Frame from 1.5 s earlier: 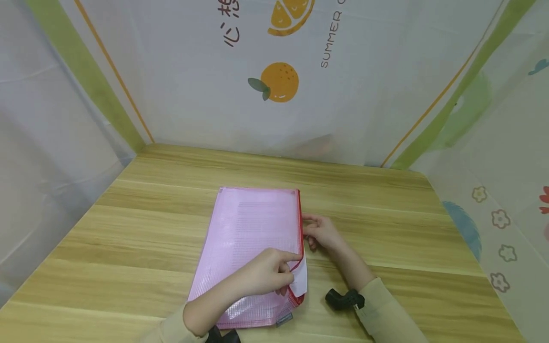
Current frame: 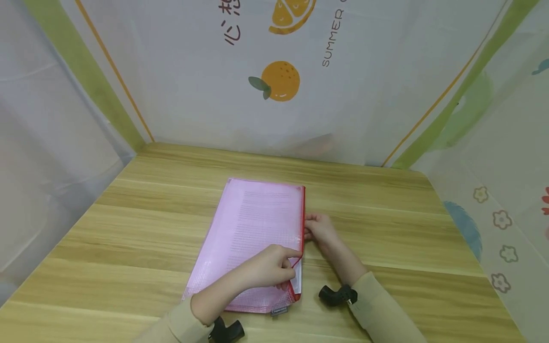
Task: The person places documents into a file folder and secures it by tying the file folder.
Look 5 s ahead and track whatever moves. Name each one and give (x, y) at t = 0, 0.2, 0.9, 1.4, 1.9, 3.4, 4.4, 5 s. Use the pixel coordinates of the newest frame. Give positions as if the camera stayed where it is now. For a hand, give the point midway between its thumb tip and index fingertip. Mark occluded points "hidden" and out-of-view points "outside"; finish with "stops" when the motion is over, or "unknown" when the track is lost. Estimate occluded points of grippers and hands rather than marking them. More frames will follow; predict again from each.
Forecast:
left hand: (294, 265) (294, 265) (294, 268) (285, 246) (287, 214) (299, 200) stops
right hand: (296, 223) (295, 222) (303, 218) (308, 211) (307, 194) (301, 188) (305, 191) (305, 193)

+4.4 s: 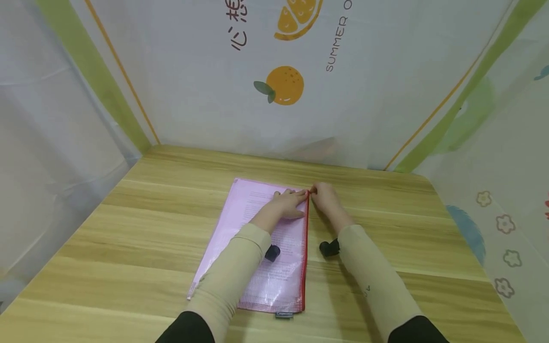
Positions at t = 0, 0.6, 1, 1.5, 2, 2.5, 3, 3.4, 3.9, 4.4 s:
right hand: (308, 194) (308, 196) (308, 197) (309, 199) (308, 212) (312, 231) (314, 243) (314, 258) (319, 284) unknown

